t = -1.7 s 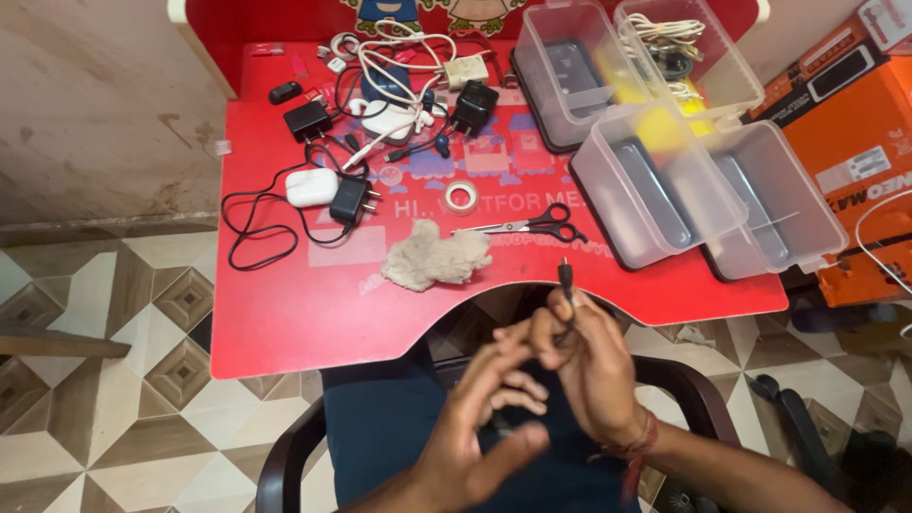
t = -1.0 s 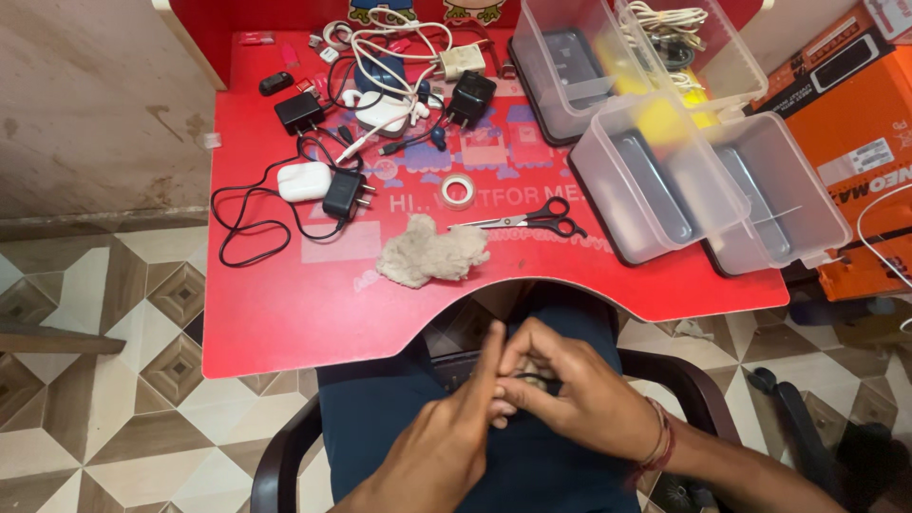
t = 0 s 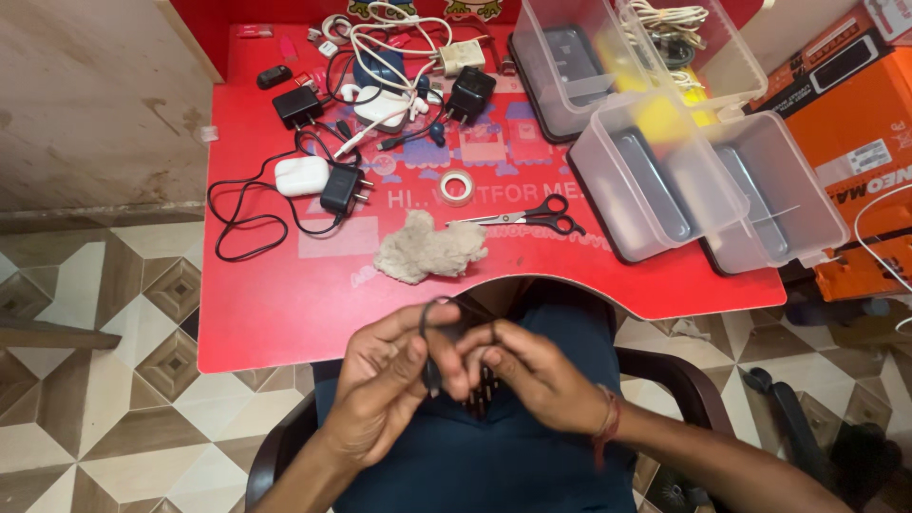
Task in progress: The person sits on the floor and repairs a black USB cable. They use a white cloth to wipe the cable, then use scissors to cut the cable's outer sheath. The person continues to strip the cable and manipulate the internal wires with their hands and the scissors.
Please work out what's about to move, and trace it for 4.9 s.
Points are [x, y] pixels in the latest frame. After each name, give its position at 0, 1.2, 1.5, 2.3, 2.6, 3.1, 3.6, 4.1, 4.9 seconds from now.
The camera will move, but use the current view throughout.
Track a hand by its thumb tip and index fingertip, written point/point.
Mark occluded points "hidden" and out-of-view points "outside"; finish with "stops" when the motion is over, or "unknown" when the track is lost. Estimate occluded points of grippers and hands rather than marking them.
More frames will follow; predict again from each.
black USB cable: [439, 325] [498, 358] [466, 348] [462, 338] [499, 346] [482, 335] [469, 324] [480, 338] [481, 325]
left hand: [420, 343]/[455, 315] [477, 353]/[499, 384] [449, 338]/[492, 339] [455, 338]/[451, 275] [487, 362]/[503, 319] [463, 339]/[497, 346] [452, 333]/[486, 306] [478, 355]/[497, 333] [480, 347]/[485, 319]
right hand: [484, 358]/[464, 347] [515, 355]/[494, 329] [505, 348]/[487, 291] [487, 393]/[481, 368] [509, 369]/[526, 351] [521, 321]/[507, 300] [497, 339]/[478, 308] [502, 340]/[490, 322] [506, 336]/[494, 302]

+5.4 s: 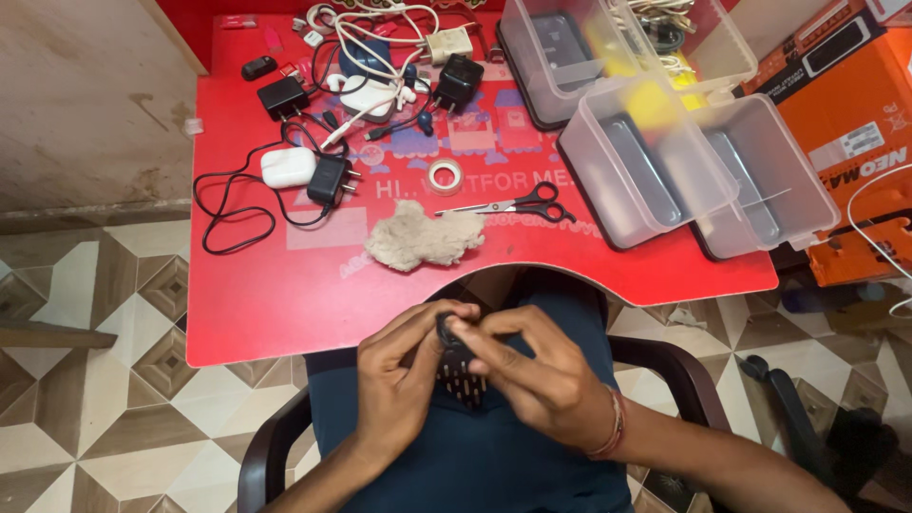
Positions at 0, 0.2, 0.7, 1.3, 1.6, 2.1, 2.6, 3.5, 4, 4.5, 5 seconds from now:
black USB cable: [449, 335] [436, 333] [409, 326] [431, 305] [437, 308] [441, 311] [449, 312] [415, 316] [377, 319] [393, 323] [386, 318]
off-white cloth rag: [423, 237] [423, 237] [312, 244] [325, 249] stops
small roll of clear tape: [445, 175] [445, 175] [445, 175] [445, 175] [445, 175] [445, 175] [445, 175] [442, 179] [443, 273] [451, 319] [449, 322]
left hand: [444, 325]/[457, 305] [423, 318]/[435, 299] [389, 311]/[397, 283] [413, 307]/[416, 276] [426, 310]/[432, 276] [466, 346]/[447, 295] [462, 347]/[452, 324] [424, 325]/[431, 334] [415, 309]/[419, 293] [437, 317]/[450, 296] [422, 307]/[449, 302]
right hand: [475, 367]/[457, 322] [492, 301]/[474, 266] [387, 312]/[335, 263] [444, 334]/[429, 268] [459, 319]/[445, 272] [460, 313]/[447, 275] [452, 326]/[440, 286] [452, 213]/[454, 181] [461, 295]/[460, 288] [468, 333]/[458, 343] [473, 340]/[452, 339]

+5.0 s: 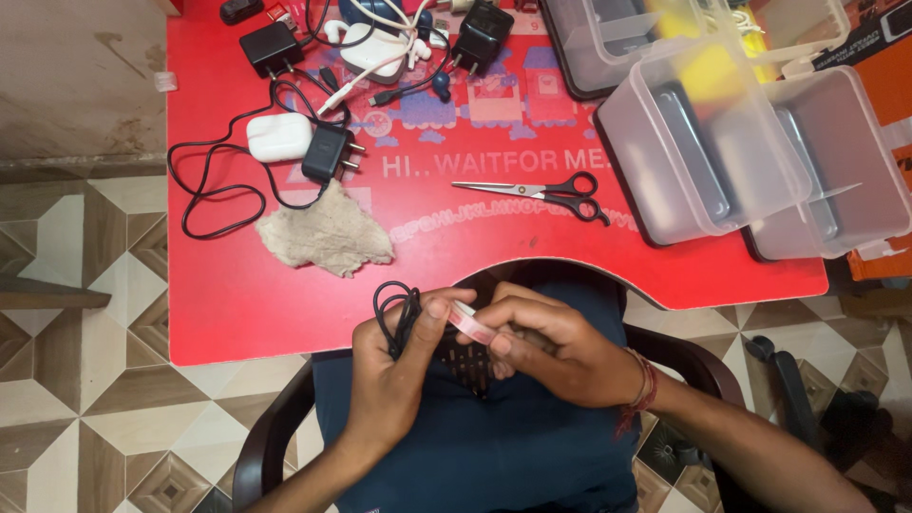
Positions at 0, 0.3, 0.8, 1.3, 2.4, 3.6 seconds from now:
black USB cable: [396, 316] [392, 321] [411, 345] [401, 331] [400, 322] [461, 388]
small roll of clear tape: [469, 322] [470, 322] [480, 324] [480, 329] [482, 322] [493, 351]
left hand: [439, 307]/[468, 297] [438, 311]/[460, 287] [467, 333]/[463, 287] [454, 326]/[467, 307] [450, 319]/[470, 304] [481, 367]/[486, 321]
right hand: [495, 344]/[471, 340] [496, 346]/[474, 332] [496, 344]/[478, 329] [506, 346]/[480, 337] [508, 346]/[483, 332] [504, 353]/[464, 359]

